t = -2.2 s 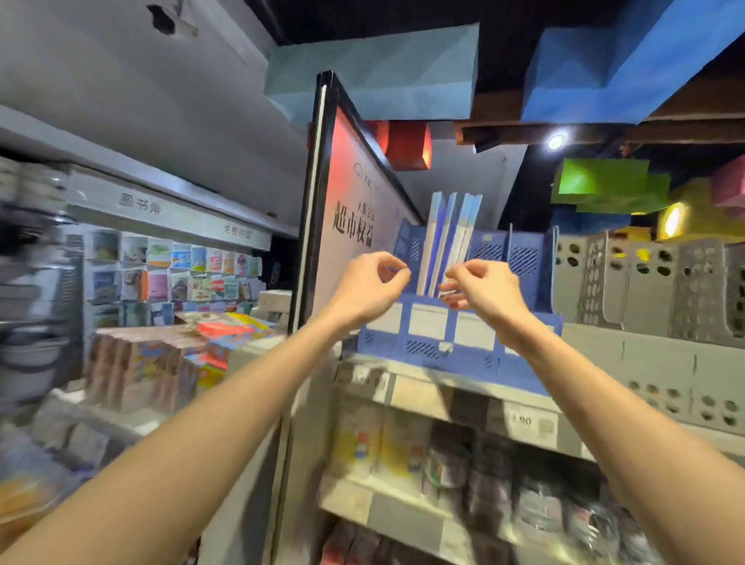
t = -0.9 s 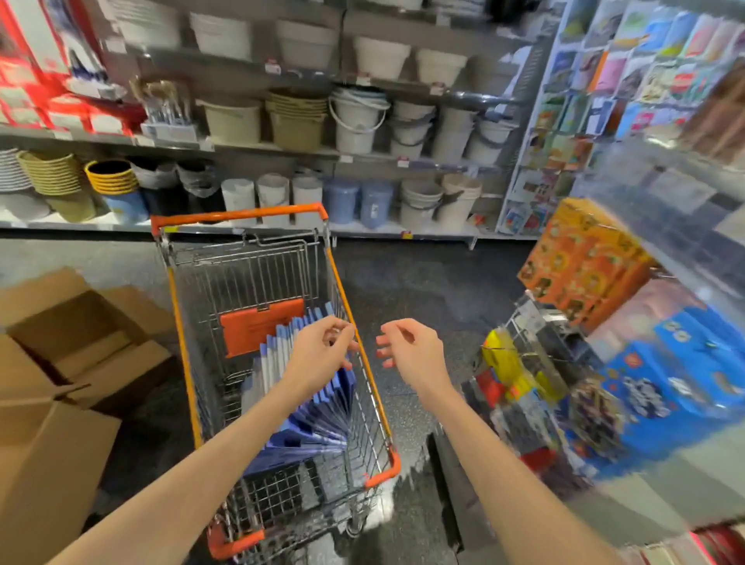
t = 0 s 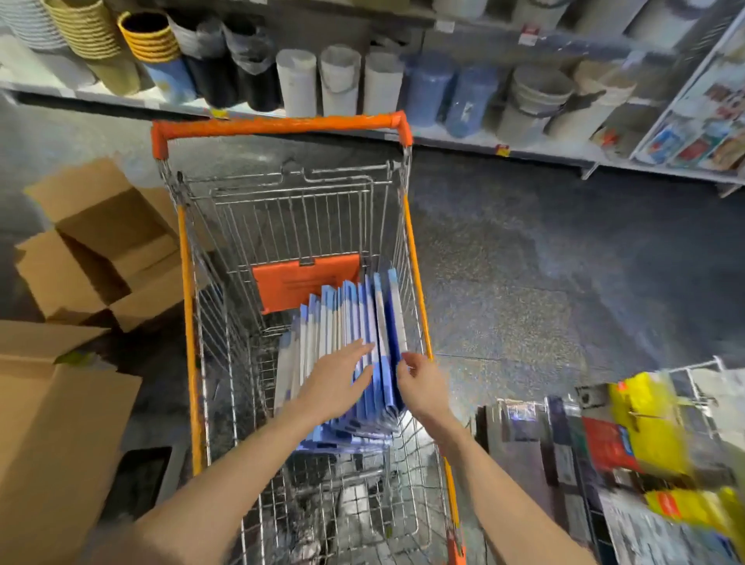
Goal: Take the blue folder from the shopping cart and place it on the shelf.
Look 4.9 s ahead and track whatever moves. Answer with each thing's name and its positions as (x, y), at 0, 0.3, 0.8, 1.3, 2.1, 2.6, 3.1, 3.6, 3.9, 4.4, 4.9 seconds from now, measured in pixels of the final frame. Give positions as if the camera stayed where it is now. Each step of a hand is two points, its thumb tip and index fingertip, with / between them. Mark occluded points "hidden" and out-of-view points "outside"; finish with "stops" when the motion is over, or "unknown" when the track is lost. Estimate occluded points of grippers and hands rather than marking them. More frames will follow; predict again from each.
blue folder: (383, 338) (383, 338) (378, 329) (381, 328) (367, 323) (328, 331) (325, 322) (323, 308) (327, 307) (333, 326) (341, 330)
blue folder: (397, 326) (397, 318) (391, 320) (389, 322) (372, 320) (333, 339) (330, 333) (335, 320) (338, 322) (342, 335) (350, 337)
left hand: (374, 365)/(374, 340) (373, 364)/(374, 337) (356, 373)/(362, 342) (350, 376)/(356, 345) (371, 314)/(368, 317) (330, 322)/(336, 312) (322, 330)/(323, 301) (324, 333)/(319, 283) (327, 339)/(324, 291) (333, 356)/(330, 313) (343, 361)/(341, 325)
right hand: (403, 364)/(404, 354) (391, 364)/(400, 350) (374, 358)/(386, 370) (379, 363)/(385, 364) (360, 355)/(378, 370) (355, 320)/(341, 345) (321, 281)/(304, 312) (331, 286)/(300, 302) (336, 296)/(306, 301) (341, 305)/(316, 310) (348, 318)/(330, 323)

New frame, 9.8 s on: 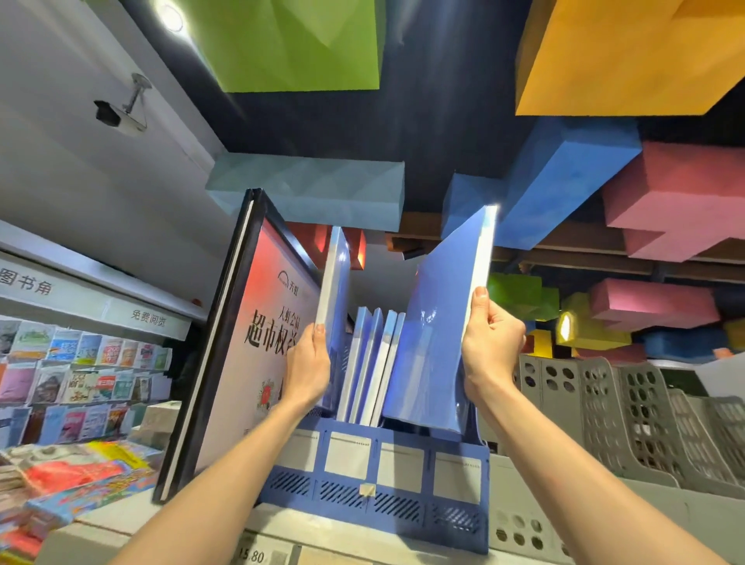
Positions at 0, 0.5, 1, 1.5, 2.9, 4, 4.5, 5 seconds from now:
blue folder: (332, 315) (342, 332) (337, 349) (338, 353) (320, 351) stops
blue folder: (442, 326) (426, 334) (426, 340) (446, 340) (389, 339) (375, 372) stops
left hand: (320, 325)/(331, 340) (324, 349)/(330, 344) (325, 377)/(326, 362) (360, 360)/(338, 324) (373, 377)/(362, 322) (372, 380)/(363, 324) (317, 428)/(308, 441) unknown
right hand: (483, 287)/(465, 327) (460, 298)/(446, 336) (460, 306)/(441, 339) (487, 303)/(468, 343) (394, 329)/(390, 324) (377, 395)/(378, 391) (366, 437)/(356, 466) unknown

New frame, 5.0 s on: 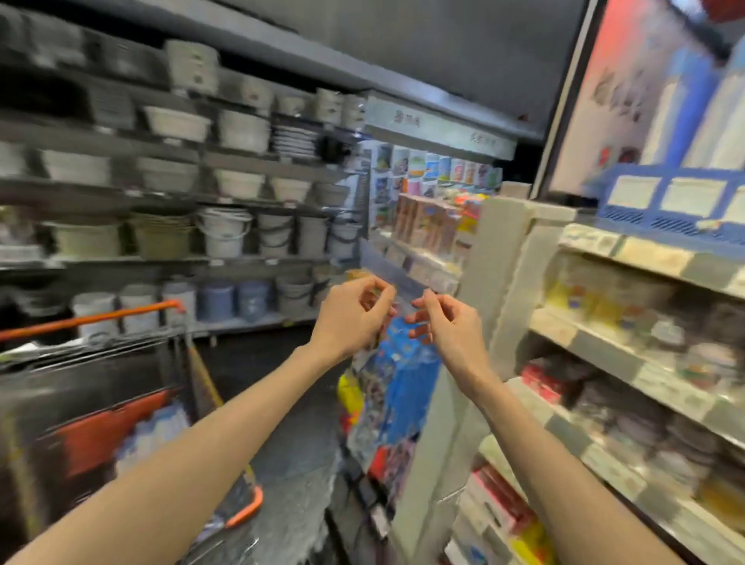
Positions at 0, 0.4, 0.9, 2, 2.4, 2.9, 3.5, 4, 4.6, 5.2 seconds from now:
pair of blue folders: hidden hidden (148, 414) (186, 420) (195, 415) (186, 409) (146, 425) (179, 417) (264, 393) (271, 329)
left hand: (394, 290)/(394, 303) (228, 382)/(231, 391) (148, 416)/(151, 418) (172, 455)/(174, 439) (167, 459)/(171, 441) (178, 416)/(176, 423) (150, 398)/(154, 417) (176, 386)/(182, 385) (258, 374)/(263, 370) (274, 332)/(282, 296)
right hand: (426, 294)/(412, 312) (258, 382)/(247, 403) (186, 416)/(183, 440) (180, 435)/(198, 444) (193, 436)/(208, 420) (194, 433)/(197, 432) (139, 440)/(152, 437) (179, 369)/(201, 365) (257, 356)/(275, 340) (283, 266)/(289, 290)

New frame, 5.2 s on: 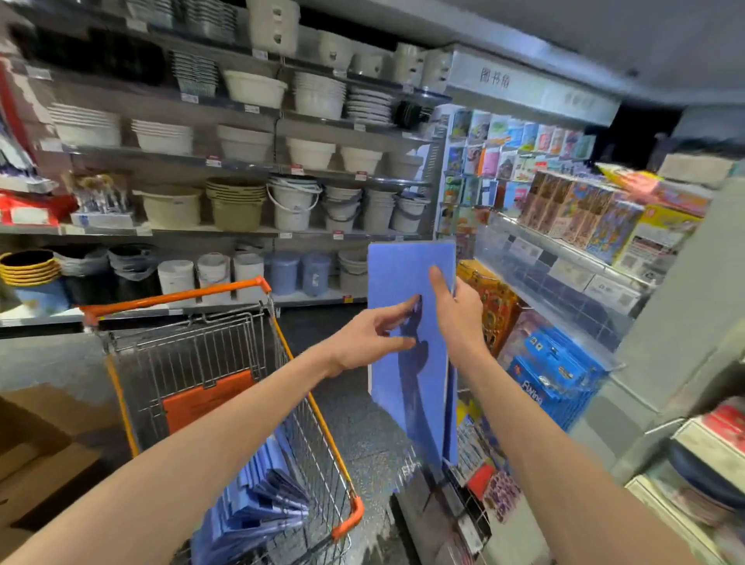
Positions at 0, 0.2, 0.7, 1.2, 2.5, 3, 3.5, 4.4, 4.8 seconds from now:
pair of blue folders: (413, 344) (415, 301) (614, 258) outside hidden hidden outside outside outside
left hand: (412, 345)/(417, 300) (382, 259)/(365, 243) (544, 183)/(545, 194) outside outside outside outside outside outside
right hand: (432, 267)/(441, 299) (470, 213)/(460, 225) outside unknown

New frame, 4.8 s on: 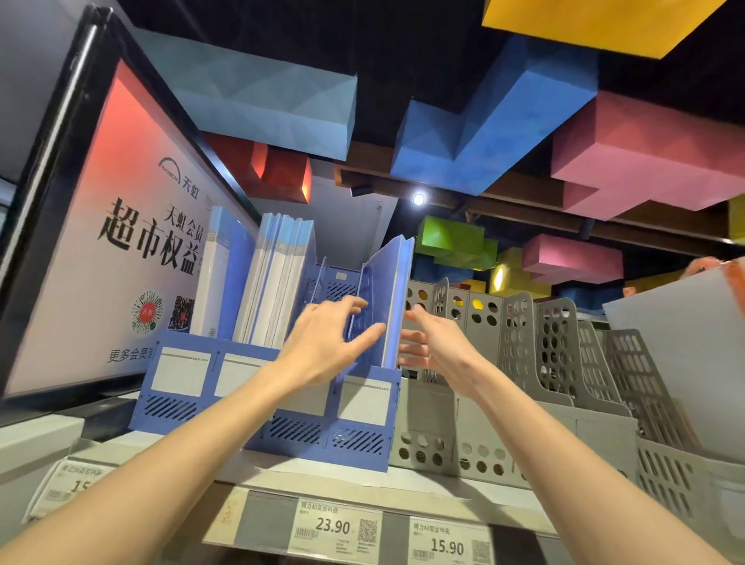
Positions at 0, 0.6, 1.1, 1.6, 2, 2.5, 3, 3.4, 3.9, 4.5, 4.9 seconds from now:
pair of blue folders: (385, 305) (365, 301) (364, 300) (384, 304) (384, 304) hidden hidden hidden hidden hidden hidden
left hand: (382, 325)/(365, 305) (349, 309)/(354, 297) (357, 322)/(362, 299) (364, 321)/(364, 310) outside unknown
right hand: (413, 304)/(401, 313) (375, 309)/(365, 314) (366, 321)/(364, 310) (404, 341)/(393, 350) outside unknown

